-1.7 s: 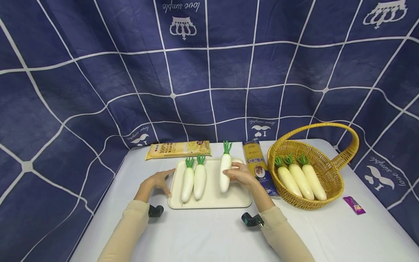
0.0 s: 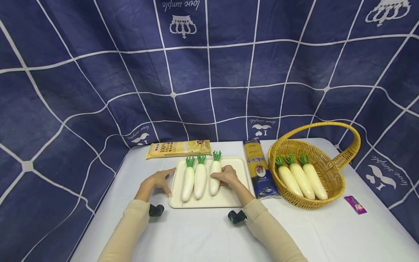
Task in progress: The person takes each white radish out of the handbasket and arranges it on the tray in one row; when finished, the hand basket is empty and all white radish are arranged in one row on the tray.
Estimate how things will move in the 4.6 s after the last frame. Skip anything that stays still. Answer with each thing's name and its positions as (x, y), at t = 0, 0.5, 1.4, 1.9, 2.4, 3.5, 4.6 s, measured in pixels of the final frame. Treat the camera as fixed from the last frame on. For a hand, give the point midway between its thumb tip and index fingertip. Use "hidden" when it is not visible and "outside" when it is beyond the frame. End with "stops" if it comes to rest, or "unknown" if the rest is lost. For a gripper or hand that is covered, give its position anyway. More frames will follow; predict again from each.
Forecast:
right hand: (213, 178) (211, 178) (210, 179) (222, 174) (245, 170) (309, 171) (314, 168)

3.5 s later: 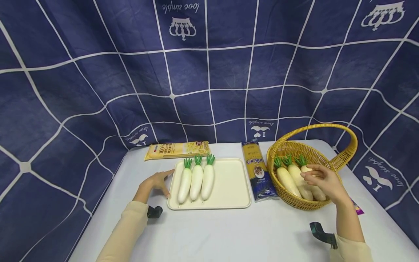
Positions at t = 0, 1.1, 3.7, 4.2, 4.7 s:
cream-white radish with green leaves: (311, 180) (312, 181) hidden hidden (296, 180)

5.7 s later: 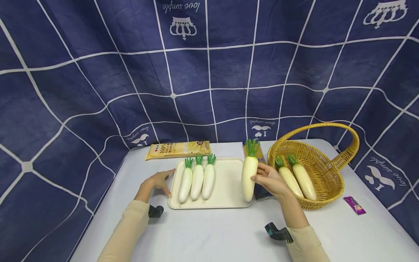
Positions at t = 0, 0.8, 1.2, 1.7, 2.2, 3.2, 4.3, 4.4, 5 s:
cream-white radish with green leaves: (249, 176) (228, 174) (225, 177) (223, 179) (221, 178) stops
right hand: (250, 173) (228, 171) (224, 174) (221, 177) (219, 174) (219, 173) (257, 170) (264, 169) (298, 168)

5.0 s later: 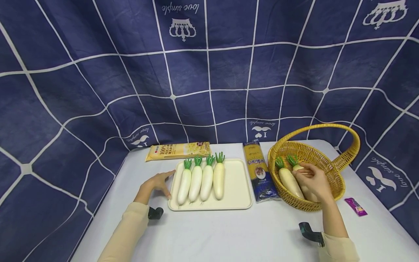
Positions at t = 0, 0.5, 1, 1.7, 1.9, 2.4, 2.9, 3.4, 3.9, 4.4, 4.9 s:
cream-white radish with green leaves: (302, 179) (302, 179) (304, 182) (304, 180) (304, 180) (306, 175) (311, 168) (313, 168) (313, 167) (308, 165) (287, 167)
right hand: (298, 170) (304, 172) (306, 177) (305, 180) (306, 181) (309, 175) (316, 168) (316, 168) (316, 169) (310, 168) (288, 168)

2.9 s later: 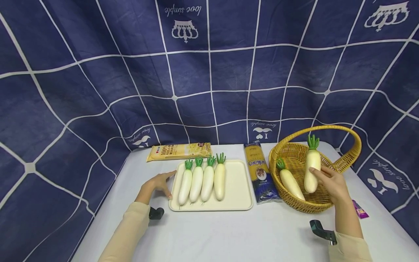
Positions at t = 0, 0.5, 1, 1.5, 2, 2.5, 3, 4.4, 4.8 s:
cream-white radish with green leaves: (312, 170) (314, 170) (314, 168) (309, 166) (288, 168) (267, 171) (251, 170) (236, 178) (234, 180)
right hand: (317, 169) (317, 169) (317, 170) (311, 169) (289, 170) (267, 171) (252, 170) (236, 177) (233, 180)

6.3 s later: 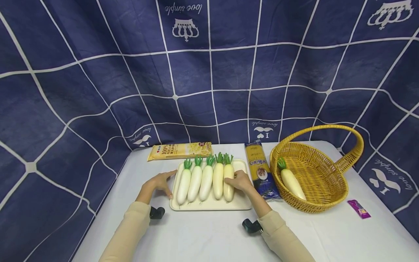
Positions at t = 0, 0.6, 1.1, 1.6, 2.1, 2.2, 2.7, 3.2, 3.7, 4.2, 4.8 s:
right hand: (226, 183) (224, 184) (226, 181) (230, 179) (239, 172) (243, 171) (275, 173) (298, 171) (301, 169) (296, 172) (291, 180)

